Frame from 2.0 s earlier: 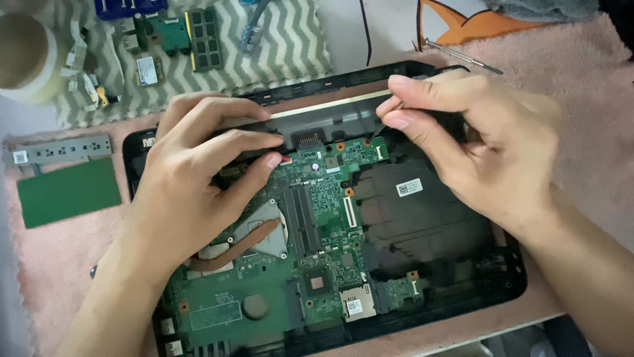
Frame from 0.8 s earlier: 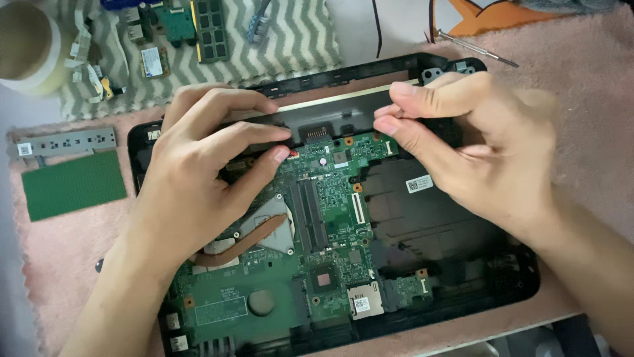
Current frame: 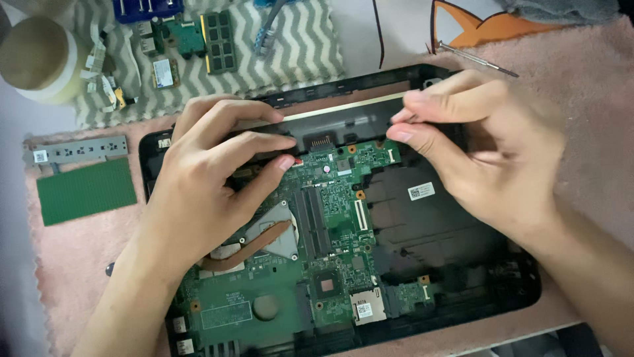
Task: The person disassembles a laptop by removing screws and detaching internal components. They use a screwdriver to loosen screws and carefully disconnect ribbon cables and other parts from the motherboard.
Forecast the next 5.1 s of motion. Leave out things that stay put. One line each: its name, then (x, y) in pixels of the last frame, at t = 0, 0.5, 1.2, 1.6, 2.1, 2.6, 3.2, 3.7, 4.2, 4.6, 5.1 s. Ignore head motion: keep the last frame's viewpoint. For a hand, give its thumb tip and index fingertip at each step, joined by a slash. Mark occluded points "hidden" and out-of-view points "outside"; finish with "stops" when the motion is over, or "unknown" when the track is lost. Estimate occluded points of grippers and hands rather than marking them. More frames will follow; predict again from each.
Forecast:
silver precision screwdriver: (406, 121) (406, 118) (414, 115) (412, 117) (412, 121) (416, 115) (478, 65) hidden hidden hidden hidden
left hand: (287, 157)/(290, 147) (285, 158)/(290, 146) (285, 156)/(290, 148) (288, 158)/(291, 147) (286, 158)/(290, 147) (287, 158)/(290, 146) (286, 158)/(289, 147) (300, 180)/(285, 150) (299, 179)/(285, 153) (279, 173)/(283, 155) (299, 170)/(366, 190)
right hand: (394, 130)/(418, 110) (385, 134)/(409, 98) (398, 120)/(420, 98) (394, 132)/(412, 98) (394, 130)/(418, 110) (396, 120)/(412, 96) (455, 104)/(423, 101) (402, 125)/(384, 114) (384, 147)/(384, 144) (388, 135)/(387, 145) (386, 189)/(363, 179)

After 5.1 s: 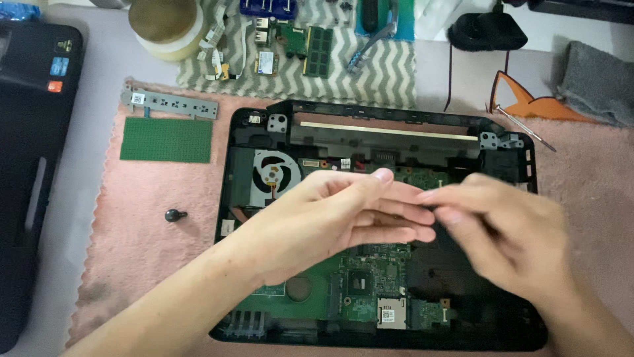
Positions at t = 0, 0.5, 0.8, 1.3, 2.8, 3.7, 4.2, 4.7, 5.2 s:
silver precision screwdriver: hidden hidden (494, 217) hidden (450, 272) (453, 287) hidden hidden hidden
left hand: (390, 171)/(432, 205) (378, 180)/(390, 174) (383, 181)/(379, 186) (369, 170)/(376, 166) (360, 152)/(376, 151) (363, 162)/(373, 181) (385, 246)/(391, 232) (352, 186)/(354, 175) (345, 184)/(354, 176)
right hand: (442, 210)/(423, 197) (468, 183)/(437, 188) (488, 232)/(442, 213) (508, 262)/(474, 249) (415, 280)/(412, 241) (437, 283)/(425, 278) (421, 265)/(453, 282) (395, 255)/(449, 276) (442, 247)/(456, 279)

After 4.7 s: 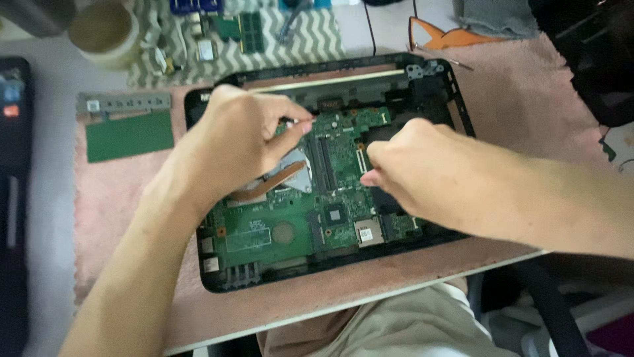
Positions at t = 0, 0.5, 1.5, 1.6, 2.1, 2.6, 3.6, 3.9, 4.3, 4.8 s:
silver precision screwdriver: hidden hidden hidden hidden hidden hidden (422, 140) (446, 84) (445, 90) (447, 92)
left hand: (307, 127)/(308, 120) (299, 122)/(306, 117) (294, 121)/(296, 115) (294, 120)/(295, 113) (289, 120)/(292, 115) (365, 194)/(333, 199) (364, 186)/(345, 205) (361, 160)/(365, 157) outside outside
right hand: (362, 181)/(410, 182) (398, 162)/(415, 182) (380, 197)/(403, 181) (366, 202)/(425, 175) (424, 165)/(409, 196) (416, 170)/(416, 190) (413, 156)/(406, 147) (424, 94)/(426, 97) (429, 96)/(426, 101) (428, 101)/(428, 103)

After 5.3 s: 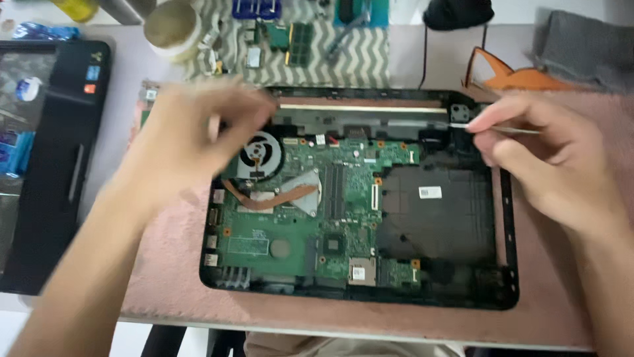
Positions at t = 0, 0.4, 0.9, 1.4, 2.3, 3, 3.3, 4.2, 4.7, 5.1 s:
silver precision screwdriver: (490, 129) (489, 210) (482, 273) (475, 264) (406, 146) (371, 119) (341, 133) (197, 197) stops
black wireless earbud: (176, 187) (176, 187) (176, 187) (176, 187) (176, 187) (176, 187) (176, 187) (159, 164) (267, 141) (318, 152)
left hand: (259, 118)/(274, 121) (276, 259)/(274, 249) (352, 319)/(352, 261) (363, 311)/(352, 256) (203, 198)/(178, 181) (128, 165)/(134, 148) (163, 200)/(169, 179) (140, 164)/(151, 149) (227, 108)/(245, 109) (268, 1)/(284, 13)
right hand: (493, 138)/(477, 132) (481, 223)/(452, 220) (478, 283)/(476, 280) (463, 265)/(455, 264) (362, 146)/(358, 145) (333, 127)/(335, 114) (306, 130)/(298, 132) (155, 176)/(170, 164) (261, 154)/(254, 139) (363, 180)/(355, 172)

